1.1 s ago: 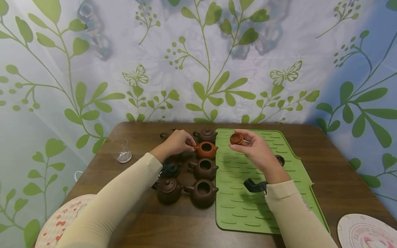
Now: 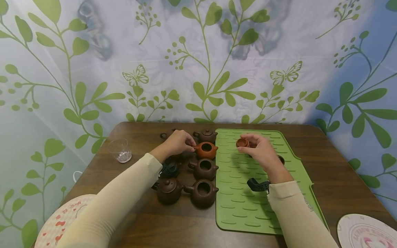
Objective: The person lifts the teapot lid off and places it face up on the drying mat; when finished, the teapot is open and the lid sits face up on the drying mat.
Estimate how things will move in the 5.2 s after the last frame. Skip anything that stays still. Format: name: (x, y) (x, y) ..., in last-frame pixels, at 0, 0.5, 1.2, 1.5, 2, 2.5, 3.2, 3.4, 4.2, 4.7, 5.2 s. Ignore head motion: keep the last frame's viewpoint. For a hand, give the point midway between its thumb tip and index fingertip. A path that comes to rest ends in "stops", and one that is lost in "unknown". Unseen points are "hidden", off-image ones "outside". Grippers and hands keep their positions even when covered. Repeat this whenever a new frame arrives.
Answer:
orange clay teapot lid: (242, 143) (241, 149) (240, 156) stops
left hand: (197, 150) (197, 150) (197, 150) (198, 150) (197, 150) (197, 150) (197, 150) (197, 150) (197, 150) (197, 138) (196, 129)
right hand: (242, 142) (240, 149) (240, 156) (240, 156) (241, 156) (245, 150) (246, 148) (246, 147) (243, 148) (237, 145) (215, 135)

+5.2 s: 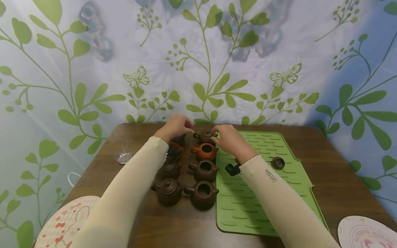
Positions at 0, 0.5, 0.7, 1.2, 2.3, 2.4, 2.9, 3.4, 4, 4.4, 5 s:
small dark brown teapot lid: (207, 134) (205, 133) (206, 133) (206, 133) (211, 129) (212, 128) (218, 129) (231, 131) (249, 155) (254, 169) (253, 170)
right hand: (215, 136) (209, 132) (210, 132) (209, 132) (215, 127) (216, 127) (222, 125) (236, 127) (249, 157) (255, 172) (255, 174)

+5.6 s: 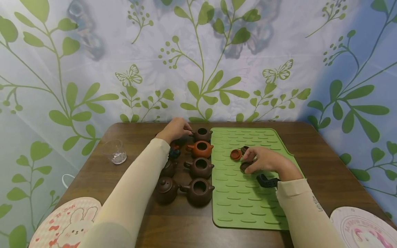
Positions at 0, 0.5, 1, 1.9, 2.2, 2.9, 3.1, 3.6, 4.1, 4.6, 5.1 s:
dark brown teapot lid: (164, 185) (164, 185) (164, 185) (164, 185) (164, 185) (160, 184) (160, 184) (160, 184) (160, 184) (160, 179) (168, 165)
left hand: (194, 133) (194, 133) (194, 128) (170, 146) (154, 169) (155, 182) stops
right hand: (248, 166) (248, 162) (247, 154) (207, 157) (180, 171) (162, 184) (162, 183) (162, 182) (162, 183) (163, 179) (167, 159)

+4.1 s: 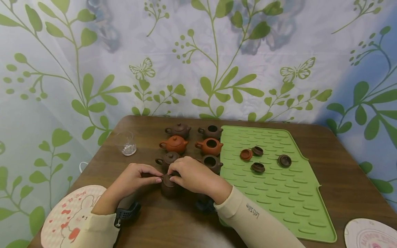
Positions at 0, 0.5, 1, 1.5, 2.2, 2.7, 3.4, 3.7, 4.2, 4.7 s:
dark brown teapot lid: (169, 180) (169, 175) (178, 162) (201, 141) (231, 146) (238, 158) (238, 165) stops
right hand: (171, 179) (173, 176) (177, 156) (200, 135) (231, 146) (238, 158) (239, 168) (241, 169) (243, 167) (244, 165)

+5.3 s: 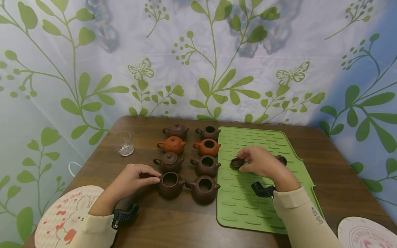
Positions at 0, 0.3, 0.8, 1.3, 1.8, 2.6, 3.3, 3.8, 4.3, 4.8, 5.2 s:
dark brown teapot lid: (169, 158) (169, 158) (169, 158) (169, 158) (169, 158) (167, 158) (167, 158) (167, 158) (167, 156) (167, 150) (167, 147)
left hand: (163, 180) (163, 179) (159, 168) (163, 156) (164, 158) stops
right hand: (241, 164) (240, 162) (237, 159) (215, 155) (174, 152) (169, 155) (169, 156) (169, 157) (169, 153) (170, 147) (170, 140)

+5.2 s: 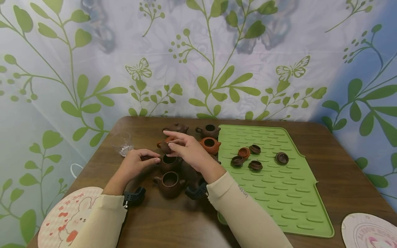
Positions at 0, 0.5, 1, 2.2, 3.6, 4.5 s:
dark brown teapot lid: (166, 147) (170, 142) (185, 138) (237, 134) (270, 148) (269, 150)
right hand: (168, 140) (172, 134) (183, 137) (238, 131) (272, 146) (273, 143)

